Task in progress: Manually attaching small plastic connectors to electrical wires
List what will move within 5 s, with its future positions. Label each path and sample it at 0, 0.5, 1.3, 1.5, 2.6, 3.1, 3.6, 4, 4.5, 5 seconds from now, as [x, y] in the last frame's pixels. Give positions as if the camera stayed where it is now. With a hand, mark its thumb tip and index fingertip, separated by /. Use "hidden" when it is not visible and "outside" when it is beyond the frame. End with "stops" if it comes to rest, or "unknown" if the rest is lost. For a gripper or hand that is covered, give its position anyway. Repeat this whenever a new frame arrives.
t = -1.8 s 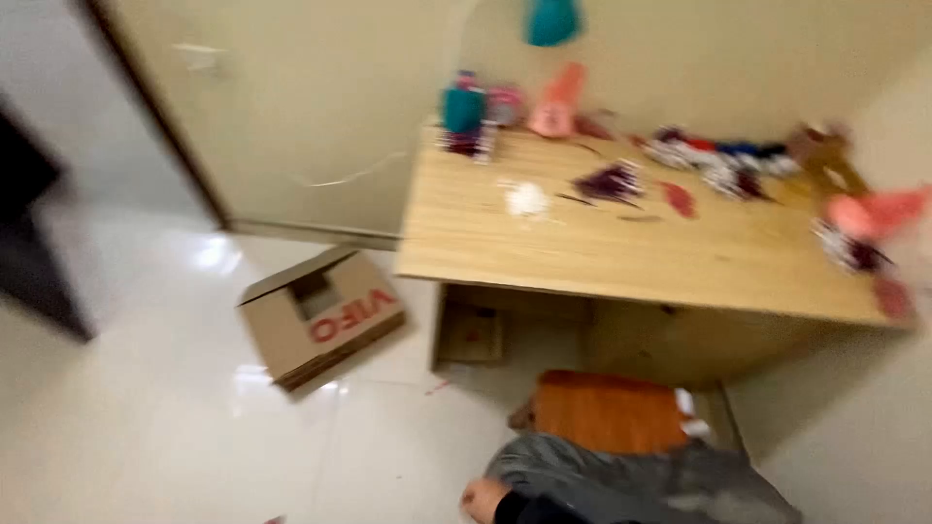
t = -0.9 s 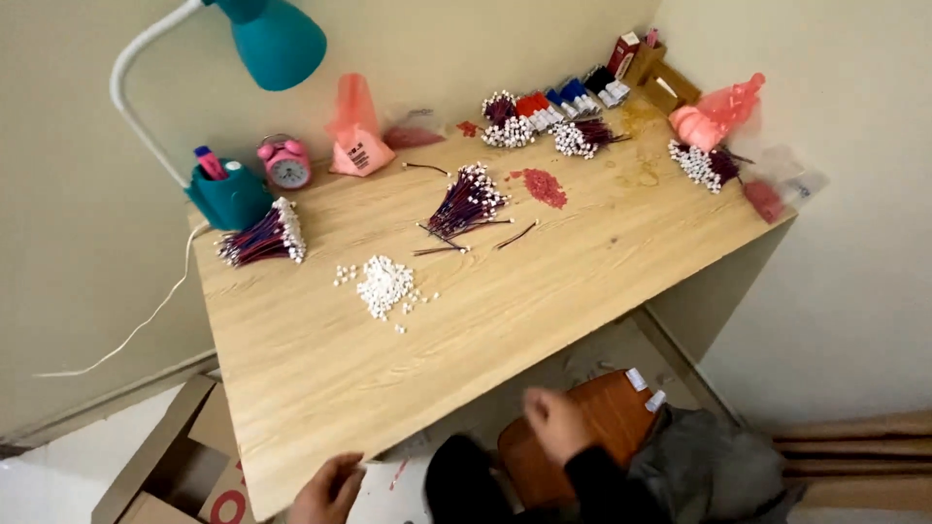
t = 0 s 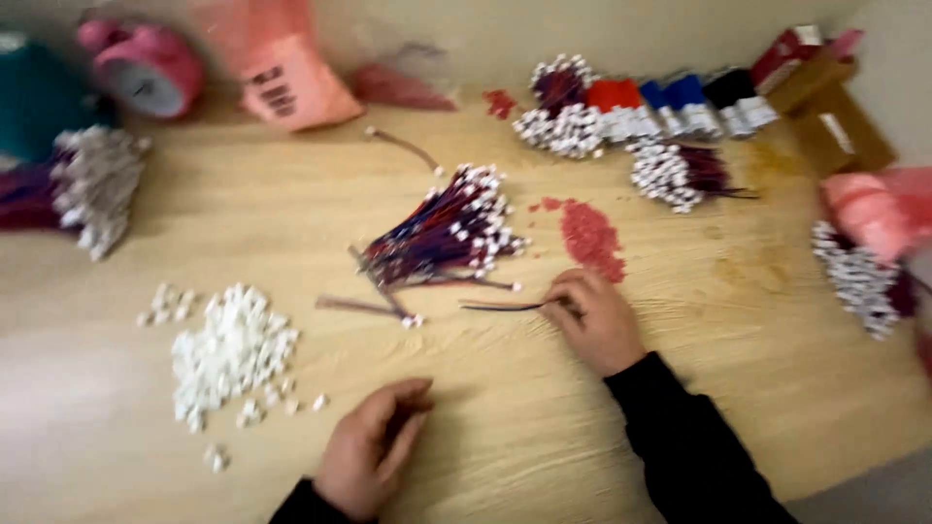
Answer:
red and blue wire lead: [513, 307] [558, 462] [531, 358] [490, 360] [476, 347] [465, 378] [451, 371] [453, 393] [451, 343] [456, 349]
left hand: [420, 423]/[427, 388] [551, 471]/[541, 409] [474, 359]/[467, 353] [472, 357]/[467, 350] [448, 349]/[450, 349] [455, 371]/[458, 369] [326, 385]/[320, 377] [357, 363]/[354, 353] [432, 338]/[436, 319] [428, 340]/[433, 324]
right hand: [544, 308]/[549, 304] [565, 442]/[562, 436] [580, 341]/[575, 318] [506, 360]/[494, 348] [482, 334]/[476, 342] [469, 369]/[465, 374] [432, 374]/[439, 378] [434, 385]/[442, 391] [452, 348]/[451, 352] [459, 351]/[463, 354]

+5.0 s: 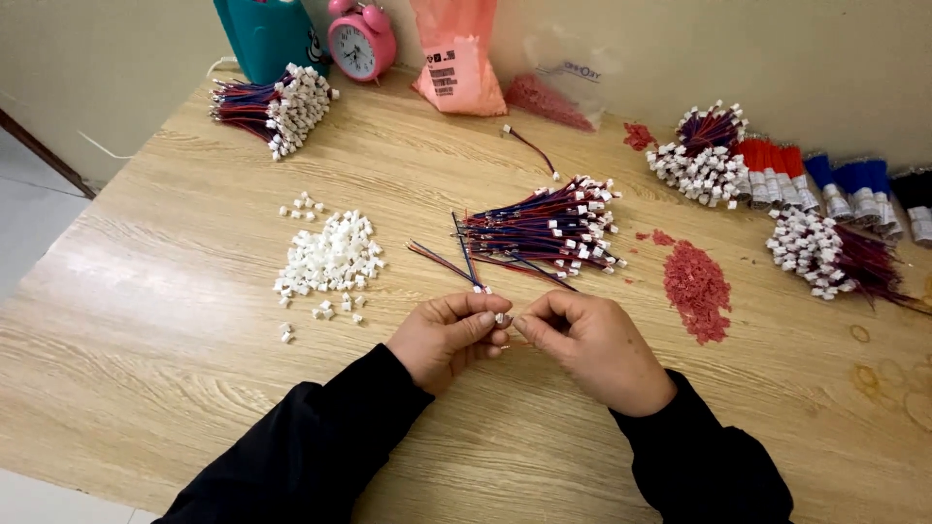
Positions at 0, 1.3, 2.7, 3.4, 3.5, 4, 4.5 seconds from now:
red and blue wire lead: [517, 329] [521, 330] [509, 327] [503, 311] stops

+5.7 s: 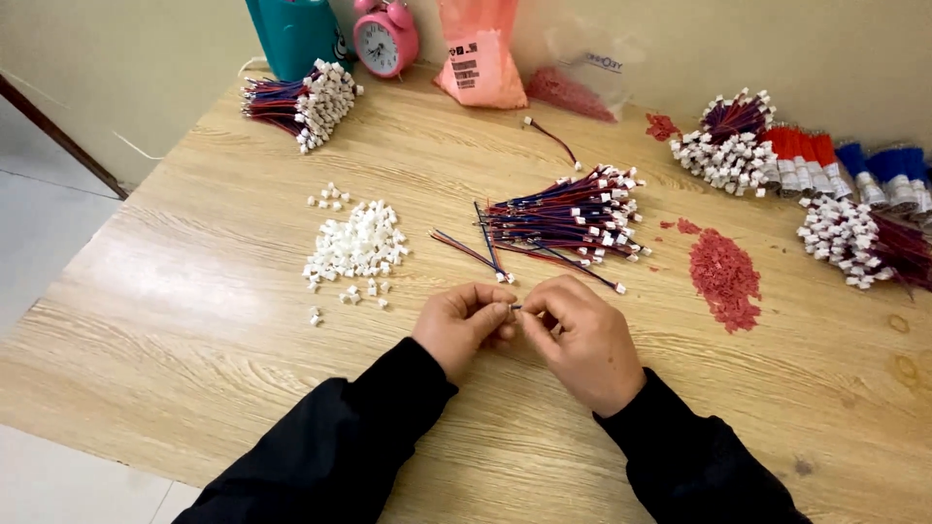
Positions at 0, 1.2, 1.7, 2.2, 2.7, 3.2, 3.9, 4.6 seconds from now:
red and blue wire lead: [518, 307] [559, 348] stops
red and blue wire lead: [469, 252] [532, 280] [580, 327] [572, 318] [536, 301] [538, 299] [533, 323] [576, 346]
small white plastic connector: [510, 307] [507, 337] stops
left hand: [504, 305]/[508, 299] [519, 273]/[516, 272] [572, 338]/[570, 320] [510, 310]/[513, 311] [525, 295]/[529, 292] [524, 297]/[524, 297] [504, 320]/[506, 306] [398, 301]/[393, 291]
right hand: [520, 312]/[522, 316] [559, 269]/[546, 276] [576, 338]/[580, 311] [632, 333]/[622, 297] [548, 303]/[545, 312] [553, 298]/[549, 311] [537, 322]/[537, 323] [571, 340]/[569, 341]

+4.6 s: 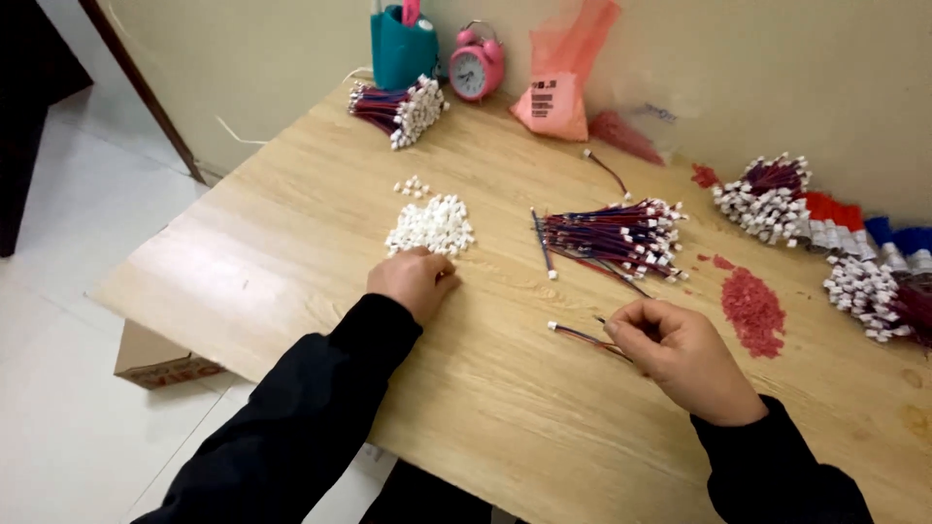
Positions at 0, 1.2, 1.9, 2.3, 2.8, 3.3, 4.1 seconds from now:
red and blue wire lead: [616, 332] [587, 294] [588, 297] [587, 298] stops
left hand: [455, 280]/[450, 272] [565, 291]/[572, 282] [565, 293]/[570, 289] [566, 294]/[570, 289] stops
right hand: [613, 327]/[610, 328] [592, 299]/[592, 304] [593, 300]/[593, 304] [591, 302]/[594, 305] stops

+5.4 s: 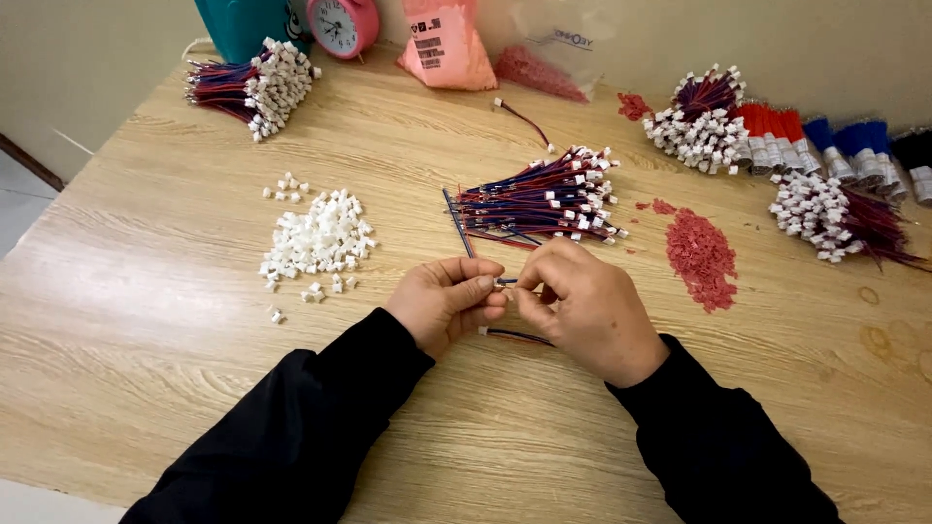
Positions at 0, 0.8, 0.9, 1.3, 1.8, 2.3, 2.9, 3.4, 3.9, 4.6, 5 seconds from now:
red and blue wire lead: [511, 282] [510, 284] [507, 286] [505, 303] [528, 353] stops
red and blue wire lead: [457, 223] [457, 223] [457, 223] [457, 223] [458, 230] [534, 295] [548, 291] [525, 278] [516, 280] [519, 283] [517, 287]
small white plastic connector: [497, 282] [498, 283] [498, 285] [497, 303] [482, 358] stops
left hand: [491, 281]/[498, 272] [491, 284]/[499, 276] [492, 285]/[499, 276] [491, 309]/[497, 299] [486, 326]/[494, 316] [516, 291]/[517, 246] [490, 290]/[491, 288] [482, 255]/[490, 260] [495, 276]/[492, 274] [504, 279]/[502, 277] [341, 277]/[338, 265]
right hand: [516, 292]/[525, 296] [516, 293]/[526, 300] [514, 291]/[524, 301] [512, 302]/[514, 294] [464, 266]/[488, 262] [542, 307]/[548, 296] [586, 304]/[590, 278] [537, 279]/[534, 280] [534, 280]/[532, 286] [530, 288]/[522, 283] [528, 288]/[525, 292]

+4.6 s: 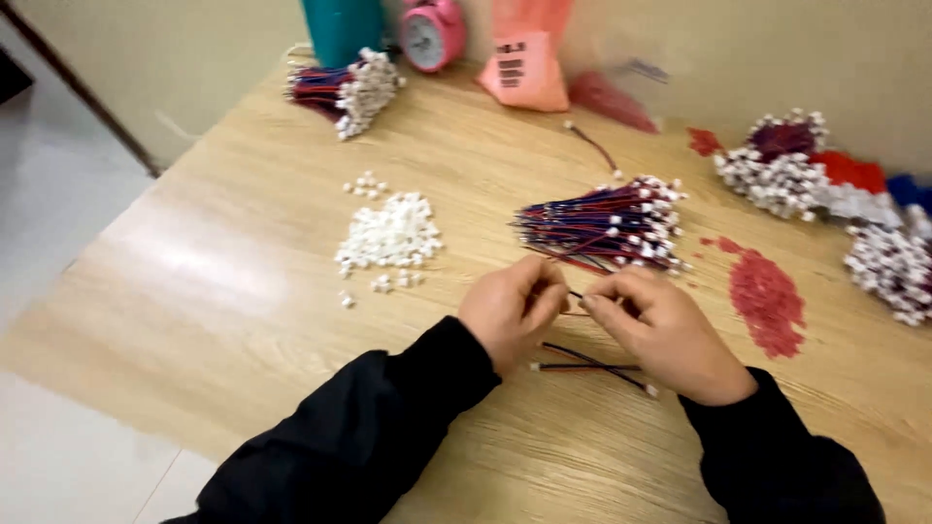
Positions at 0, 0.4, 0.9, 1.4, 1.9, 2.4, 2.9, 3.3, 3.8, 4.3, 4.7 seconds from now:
red and blue wire lead: [578, 297] [575, 302] [574, 303] [571, 303] [565, 305] [563, 305] [565, 309] [562, 310] [568, 300] stops
small white plastic connector: hidden hidden hidden [535, 270] [545, 298] [543, 298] [549, 302] [548, 305] [546, 292] stops
left hand: [564, 291]/[562, 290] [405, 270]/[402, 259] [433, 279]/[428, 271] [533, 274]/[536, 271] [538, 297]/[542, 281] [537, 295]/[539, 281] [542, 298]/[542, 284] [545, 302]/[542, 289] [539, 291]/[536, 275] stops
right hand: [588, 304]/[580, 298] [585, 304]/[581, 308] [583, 310]/[579, 314] [576, 309]/[575, 312] [576, 314]/[574, 320] [574, 317]/[576, 323] [569, 320]/[576, 326] [564, 315]/[568, 320] [569, 312]/[563, 314] [572, 301]/[579, 311] [576, 301]/[582, 312]

